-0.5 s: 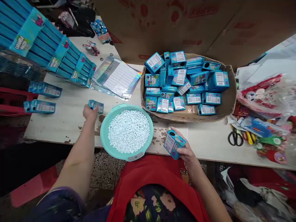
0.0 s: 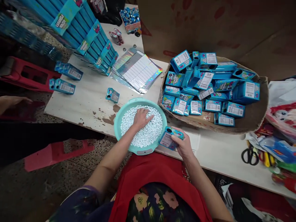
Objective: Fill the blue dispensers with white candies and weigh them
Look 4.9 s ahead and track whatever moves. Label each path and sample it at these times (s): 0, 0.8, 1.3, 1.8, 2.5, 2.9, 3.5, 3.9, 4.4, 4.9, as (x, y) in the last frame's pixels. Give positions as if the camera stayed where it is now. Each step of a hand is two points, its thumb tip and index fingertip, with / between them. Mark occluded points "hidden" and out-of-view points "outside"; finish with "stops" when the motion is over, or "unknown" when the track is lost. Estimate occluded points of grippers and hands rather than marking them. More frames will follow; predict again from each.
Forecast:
blue candy dispenser: (171, 138) (152, 130) (148, 130) (143, 129) (146, 127) (150, 129) (153, 129) (149, 130) stops
left hand: (152, 118)/(149, 113) (134, 119)/(135, 119) unknown
right hand: (172, 136)/(172, 128) (143, 137)/(146, 128) unknown

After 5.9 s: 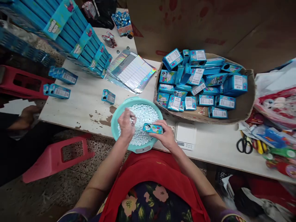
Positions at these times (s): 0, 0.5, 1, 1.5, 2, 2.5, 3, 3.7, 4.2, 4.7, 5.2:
blue candy dispenser: (153, 129) (192, 134) stops
blue candy dispenser: (174, 103) (174, 103) (176, 103) (195, 105) (148, 126) (147, 125) (147, 126) (154, 129) (155, 126) (148, 129) (148, 127)
left hand: (127, 108)/(133, 115) (149, 116)/(144, 113) (144, 115)/(142, 116) (136, 111)/(138, 113) (135, 110)/(136, 113) (135, 108)/(136, 112) (135, 108)/(138, 117) (146, 113)/(145, 111) (141, 116)/(140, 120) (136, 113)/(136, 116) (140, 111)/(139, 116)
right hand: (150, 134)/(153, 125) (192, 136)/(201, 131) (172, 104)/(167, 108) (188, 109)/(193, 99) (143, 128)/(145, 122) (142, 128)/(144, 122) (143, 128)/(145, 123) (152, 131)/(154, 125) (152, 129)/(155, 123) (144, 131)/(146, 125) (145, 129)/(147, 124)

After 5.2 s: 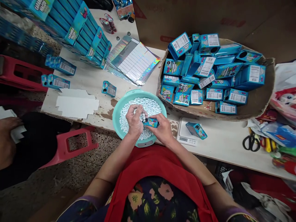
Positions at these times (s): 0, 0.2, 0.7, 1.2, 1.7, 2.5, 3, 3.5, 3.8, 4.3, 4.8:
blue candy dispenser: (196, 130) (196, 130) (196, 130) (196, 130) (196, 130) (196, 130) (199, 132) (158, 103) (119, 84) (121, 86) (121, 86)
blue candy dispenser: (151, 123) (150, 123) (146, 123) (192, 142) (233, 155) (229, 153) (225, 154) (204, 137) (195, 131) stops
left hand: (142, 106)/(141, 110) (141, 105)/(140, 111) (134, 102)/(137, 111) unknown
right hand: (147, 125)/(149, 119) (147, 125)/(148, 119) (145, 126)/(148, 119) (194, 147)/(201, 138) (239, 156)/(249, 156) (234, 153)/(242, 152) (228, 153)/(236, 152) (206, 138)/(213, 135) (195, 133)/(202, 128) (218, 141)/(217, 139) (211, 138)/(211, 135)

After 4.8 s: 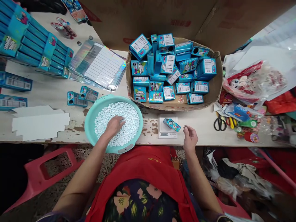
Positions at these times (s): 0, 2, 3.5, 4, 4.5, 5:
blue candy dispenser: (169, 93) hidden (192, 132) (191, 134) (194, 133) (191, 134)
left hand: (125, 122)/(125, 120) (142, 119)/(143, 119) (143, 117)/(142, 121) (171, 123)/(172, 125) (174, 120)/(171, 120) (169, 122)/(167, 123)

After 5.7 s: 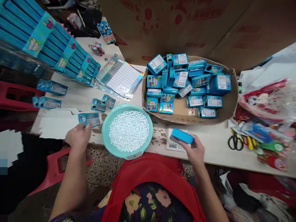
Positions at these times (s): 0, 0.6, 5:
blue candy dispenser: (89, 120) (100, 106) (100, 106)
blue candy dispenser: (181, 137) (166, 140) (162, 141)
left hand: (93, 124)/(91, 129) (118, 126)/(118, 123) unknown
right hand: (181, 141)/(186, 135) (168, 136)/(167, 135) (189, 166)/(189, 164)

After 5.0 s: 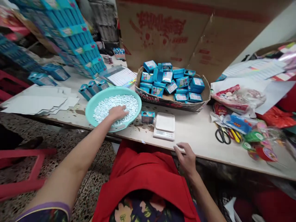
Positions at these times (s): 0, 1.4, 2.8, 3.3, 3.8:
blue candy dispenser: (148, 117) (133, 100) (121, 99) (121, 99) (126, 95)
right hand: (176, 147)/(176, 145) (132, 95)/(135, 92) (116, 100)/(118, 96) (115, 99)/(117, 96) (122, 95)/(125, 91)

